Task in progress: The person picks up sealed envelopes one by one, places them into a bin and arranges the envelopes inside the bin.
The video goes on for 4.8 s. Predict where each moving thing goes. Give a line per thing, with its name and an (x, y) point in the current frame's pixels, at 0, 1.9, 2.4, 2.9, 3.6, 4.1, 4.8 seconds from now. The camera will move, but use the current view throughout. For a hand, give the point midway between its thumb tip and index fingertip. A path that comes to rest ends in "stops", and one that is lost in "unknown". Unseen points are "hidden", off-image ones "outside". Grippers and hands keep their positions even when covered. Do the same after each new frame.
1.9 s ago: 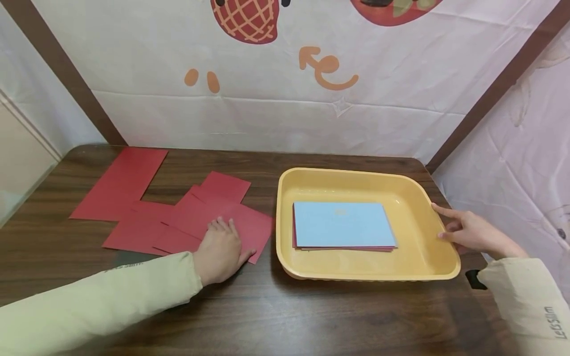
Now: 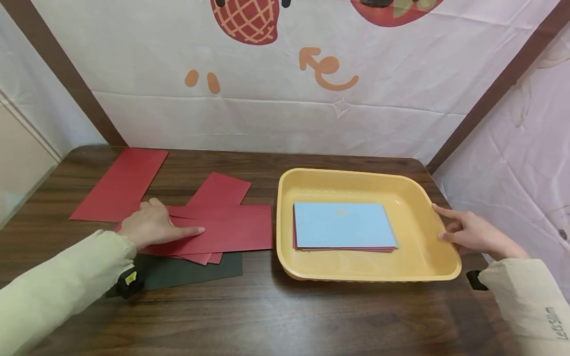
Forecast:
red envelope: (215, 228) hidden hidden hidden (316, 209) (340, 212) (343, 218)

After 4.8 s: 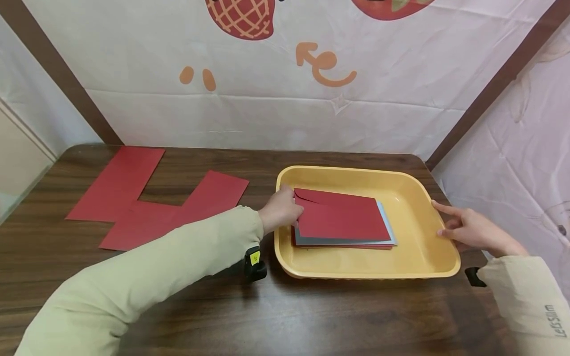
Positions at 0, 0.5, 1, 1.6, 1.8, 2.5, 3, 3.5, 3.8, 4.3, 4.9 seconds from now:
red envelope: (213, 200) (213, 200) (213, 200) (213, 200) (213, 200) (210, 217) (210, 221) (202, 219) (207, 226) stops
red envelope: (147, 222) (147, 222) (147, 222) (147, 222) (147, 222) (147, 222) (147, 222) (147, 222) (147, 222) (147, 222) (174, 263)
left hand: (287, 203) (284, 199) (289, 205) (286, 210) (270, 209) (196, 232) (205, 237) (215, 231) (217, 228) (204, 230) (213, 229)

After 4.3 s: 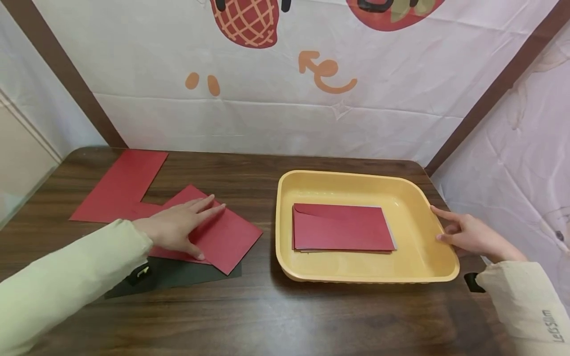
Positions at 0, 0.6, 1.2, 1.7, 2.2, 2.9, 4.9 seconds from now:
red envelope: (161, 251) (177, 263) (182, 260) (187, 225) stops
left hand: (207, 232) (215, 231) (203, 216) (169, 217) (167, 214) (162, 207) unknown

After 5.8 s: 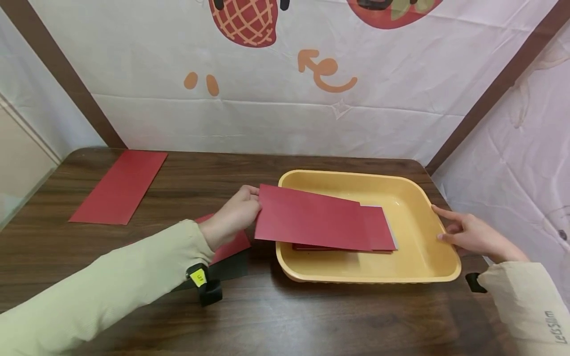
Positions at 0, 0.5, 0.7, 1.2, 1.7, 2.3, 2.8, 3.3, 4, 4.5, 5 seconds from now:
red envelope: (313, 219) (329, 219) (335, 217) (341, 224) (342, 223) stops
red envelope: (227, 246) (227, 246) (227, 246) (227, 246) (227, 246) (227, 246) (227, 246) (227, 246) (227, 246) (187, 248) (210, 239)
left hand: (250, 200) (272, 200) (280, 201) (284, 203) (290, 215) (294, 218) (293, 218) (271, 220) (166, 230) (147, 253) (173, 237)

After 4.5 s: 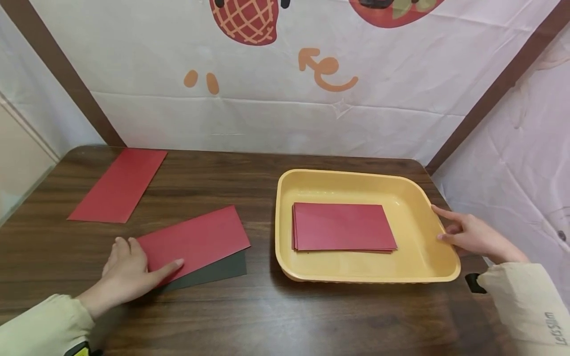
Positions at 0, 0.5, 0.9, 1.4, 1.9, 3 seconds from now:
red envelope: (186, 247) (208, 239) (221, 228) stops
left hand: (147, 251) (172, 236) (188, 225) (189, 223) (175, 226) (175, 225)

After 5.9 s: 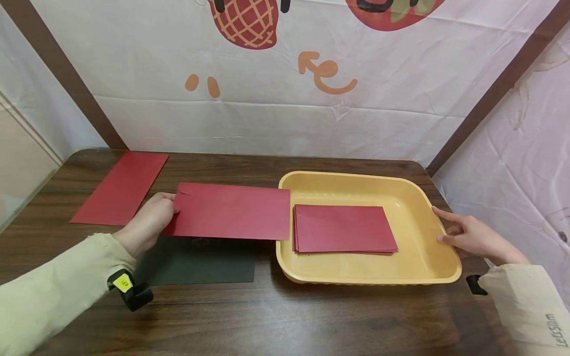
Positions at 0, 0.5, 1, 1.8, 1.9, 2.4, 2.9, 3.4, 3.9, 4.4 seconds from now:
red envelope: (230, 212) (249, 214) (266, 213) (302, 215) (307, 216) (328, 217) (341, 217) (344, 220) (344, 226) (344, 226)
left hand: (167, 204) (185, 207) (205, 205) (247, 208) (253, 209) (277, 210) (293, 209) (292, 203) (291, 213) (292, 216)

